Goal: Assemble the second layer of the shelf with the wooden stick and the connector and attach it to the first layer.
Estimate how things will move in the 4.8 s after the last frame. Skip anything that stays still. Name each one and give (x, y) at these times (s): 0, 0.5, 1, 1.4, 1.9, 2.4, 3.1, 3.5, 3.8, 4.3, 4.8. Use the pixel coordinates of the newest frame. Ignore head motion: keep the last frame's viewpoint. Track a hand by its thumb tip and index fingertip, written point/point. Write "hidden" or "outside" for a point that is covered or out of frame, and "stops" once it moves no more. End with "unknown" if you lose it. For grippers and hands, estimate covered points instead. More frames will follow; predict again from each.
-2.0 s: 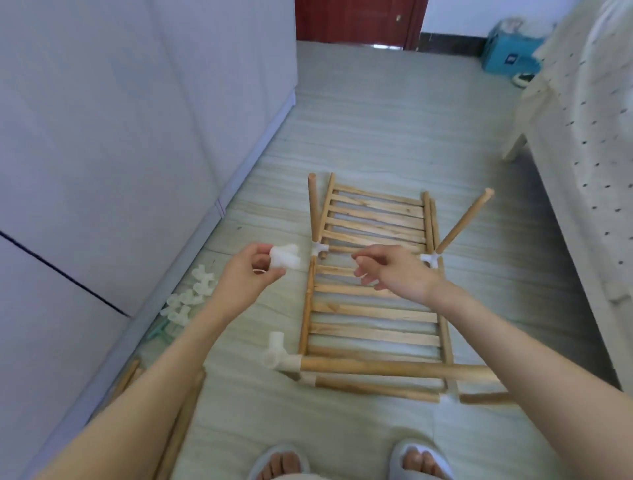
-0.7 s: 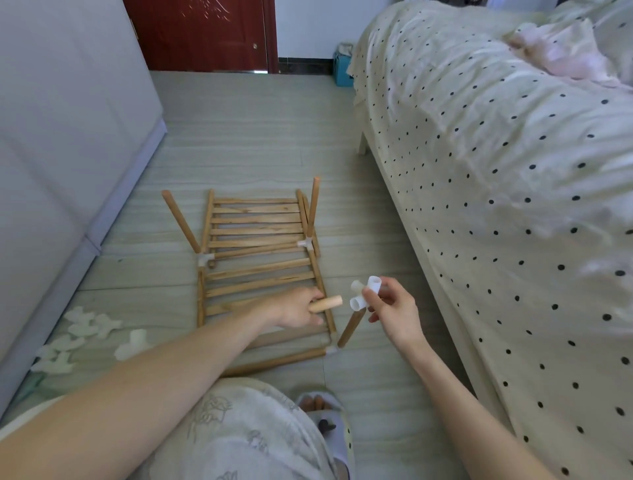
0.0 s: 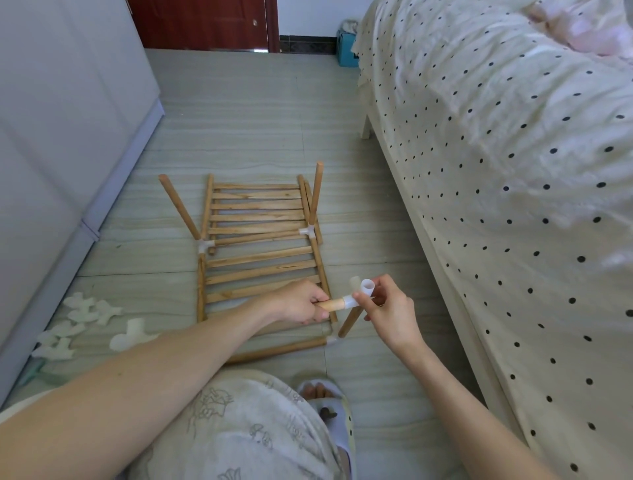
white plastic connector: (359, 293) (349, 294) (351, 299) (351, 305) (352, 304) (345, 310) (344, 308) (348, 305) (347, 304) (339, 305) (333, 296)
wooden stick with a white end connector: (252, 319) (248, 323) (243, 326) (244, 328) (244, 328) (242, 331) (240, 325) (239, 327) (239, 327) (240, 323) (244, 313)
left hand: (327, 312)/(330, 310) (329, 309)/(330, 312) (342, 306)/(344, 305) (341, 312)/(342, 314) (344, 309)/(346, 309) (342, 311)/(341, 303) (324, 317)/(316, 316) (317, 317)/(300, 316) (317, 316)/(298, 315) (315, 310)/(298, 309) (281, 292)/(275, 299)
right hand: (355, 291)/(366, 294) (345, 296)/(353, 291) (359, 320)/(353, 315) (351, 323)/(348, 316) (368, 281)/(347, 302) (357, 285)/(347, 294) (349, 282)/(334, 298) (344, 258)/(317, 277) (341, 254)/(316, 275) (332, 264)/(321, 283) (325, 254)/(329, 272)

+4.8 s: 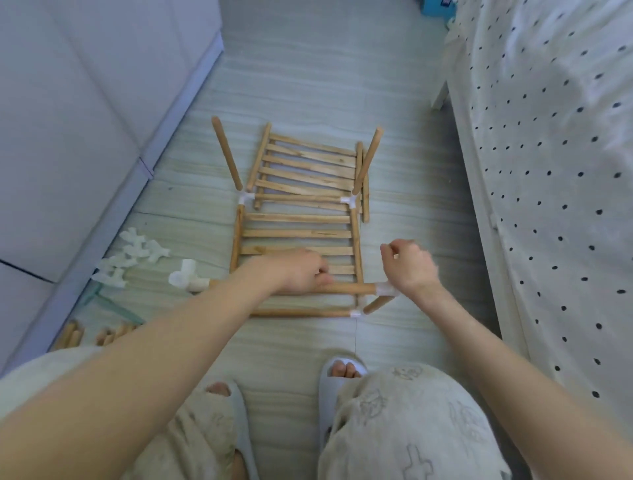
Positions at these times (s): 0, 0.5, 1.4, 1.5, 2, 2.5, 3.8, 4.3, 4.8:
white plastic connector: (386, 289) (394, 275) (377, 279) (379, 282) (395, 273) (465, 242) (399, 165) (378, 163) (378, 163)
wooden stick with a white end connector: (292, 287) (315, 287) (320, 302) (322, 302) (329, 295) (400, 278) (416, 238) (406, 232) (406, 232)
slatted wooden shelf base with upright posts: (297, 251) (284, 249) (286, 248) (286, 248) (290, 251) (314, 268) (306, 284) stops
left hand: (334, 276)/(324, 279) (181, 230)/(194, 231) (201, 256)/(218, 239) (197, 260)/(215, 242) (205, 276)/(219, 277) (257, 305)/(272, 316) (221, 273)/(224, 283) (261, 230)/(267, 213) (273, 236)/(274, 219)
right hand: (385, 244)/(385, 263) (227, 292)/(241, 281) (221, 291)/(236, 292) (221, 293)/(238, 293) (239, 295)/(236, 288) (348, 316)/(341, 309) (407, 253)/(412, 237) (317, 212)/(320, 192) (303, 196)/(307, 180)

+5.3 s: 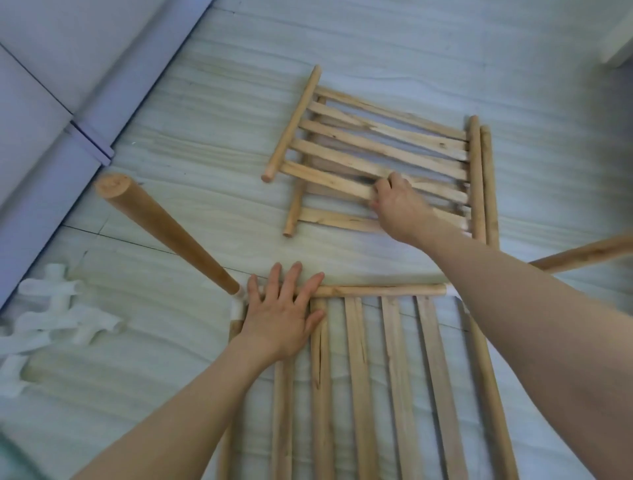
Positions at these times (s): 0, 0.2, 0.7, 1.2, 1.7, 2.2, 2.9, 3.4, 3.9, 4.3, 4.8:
white plastic connector: (631, 226) (631, 226) (631, 226) (631, 226) (631, 226) (631, 226) (631, 226) outside outside outside outside
wooden stick with a white end connector: outside outside outside outside outside outside outside (621, 413) (597, 415) (595, 420) (599, 428)
slatted wooden panel: (378, 150) (376, 139) (368, 82) hidden hidden hidden outside outside outside outside outside
left hand: (321, 304)/(319, 266) (319, 306)/(318, 268) (297, 140)/(296, 137) unknown
right hand: (377, 198)/(379, 188) (361, 164)/(365, 157) (355, 134)/(348, 86) unknown

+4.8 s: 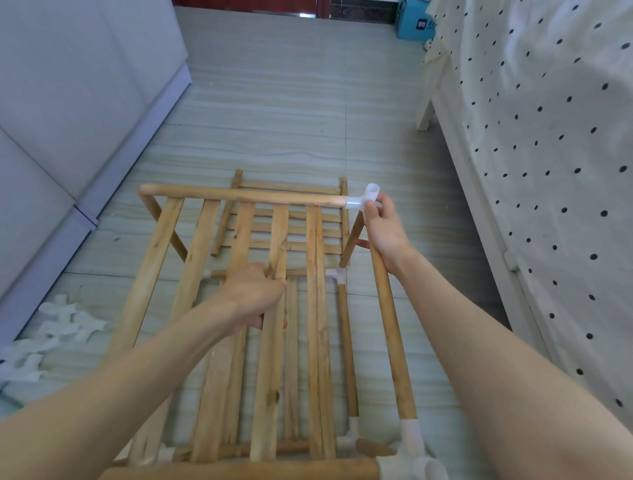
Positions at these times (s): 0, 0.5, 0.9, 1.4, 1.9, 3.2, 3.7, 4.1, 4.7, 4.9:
white plastic connector: (366, 198) (364, 198) (366, 199) (374, 211) (374, 229) (366, 223) (361, 220) (365, 223) (378, 229) (373, 228)
wooden stick with a white end connector: (391, 319) (389, 317) (392, 319) (382, 317) (383, 318) (376, 310) (375, 307) (374, 308) (379, 319) (379, 318)
slatted wooden panel: (228, 325) (228, 328) (235, 324) (238, 314) (230, 318) (221, 322) (224, 319) (230, 313) (232, 312) (234, 306)
left hand: (282, 277)/(281, 279) (285, 278)/(280, 280) (290, 278)/(285, 278) (284, 290)/(284, 290) (289, 346)/(289, 310) outside/(310, 447) (348, 476)/(330, 451) (347, 464)/(331, 424) outside/(257, 459) (293, 476)/(258, 455)
right hand: (370, 199)/(364, 192) (368, 200)/(362, 194) (368, 203)/(362, 195) (363, 286)/(360, 290) (376, 413)/(372, 420) (363, 416)/(358, 416) (361, 389)/(374, 413) (355, 383)/(369, 406) (345, 383)/(350, 411) (347, 374)/(356, 408)

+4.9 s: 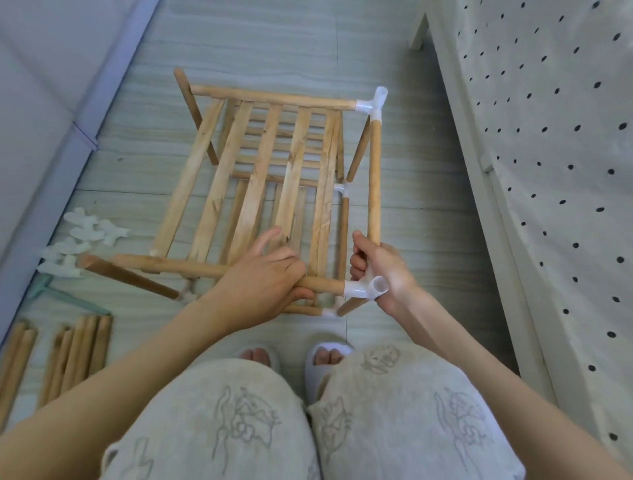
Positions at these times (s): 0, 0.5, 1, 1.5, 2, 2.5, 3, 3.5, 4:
white plastic connector: (374, 104) (362, 104) (371, 100) (369, 105) (361, 108) (362, 108) (372, 101) stops
wooden stick with a white end connector: (375, 193) (366, 189) (371, 196) (375, 200) (370, 186) (379, 199) (335, 106) stops
slatted wooden panel: (259, 180) (255, 180) (257, 186) (251, 188) (253, 188) (256, 204) (265, 197) stops
white plastic connector: (113, 233) (113, 233) (113, 233) (113, 233) (113, 233) (113, 233) (113, 233) (113, 233) (133, 233)
left hand: (315, 289)/(287, 284) (316, 283)/(290, 276) (312, 147)/(313, 149) (342, 96)/(334, 104) (342, 98)/(334, 106) (343, 97)/(346, 92) (226, 132)/(238, 121) (95, 243)/(94, 225) (124, 236)/(129, 224)
right hand: (350, 233)/(358, 252) (341, 231)/(352, 248) (392, 137)/(382, 152) (382, 66)/(355, 95) (362, 97)/(357, 96) (378, 67)/(367, 86) (265, 151)/(272, 123) (133, 182)/(143, 173) (142, 168)/(168, 178)

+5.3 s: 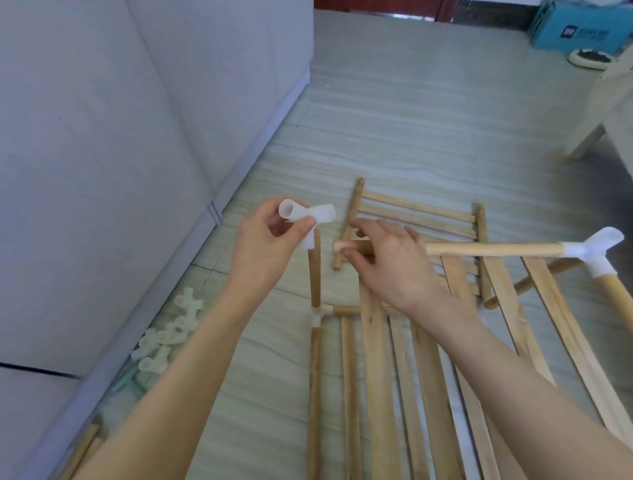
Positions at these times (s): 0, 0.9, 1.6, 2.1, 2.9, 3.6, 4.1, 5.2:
slatted wooden panel: (490, 381) (482, 383) (483, 381) (490, 379) (494, 380) (492, 388) (483, 380) (502, 374)
white plastic connector: (307, 217) (313, 221) (312, 228) (316, 230) (324, 232) (332, 243) (328, 249) (332, 255)
left hand: (309, 216)/(306, 205) (312, 215)/(311, 206) (317, 222)/(323, 219) (322, 226)/(327, 228) (330, 227)/(335, 229) (331, 228)/(346, 235) (314, 220)/(332, 217) (320, 228)/(340, 220)
right hand: (343, 243)/(347, 216) (332, 223)/(326, 214) (360, 239)/(356, 233) (366, 233)/(361, 227) (370, 233)/(365, 226) (362, 239)/(345, 229) (322, 249)/(321, 236) (368, 258)/(375, 259)

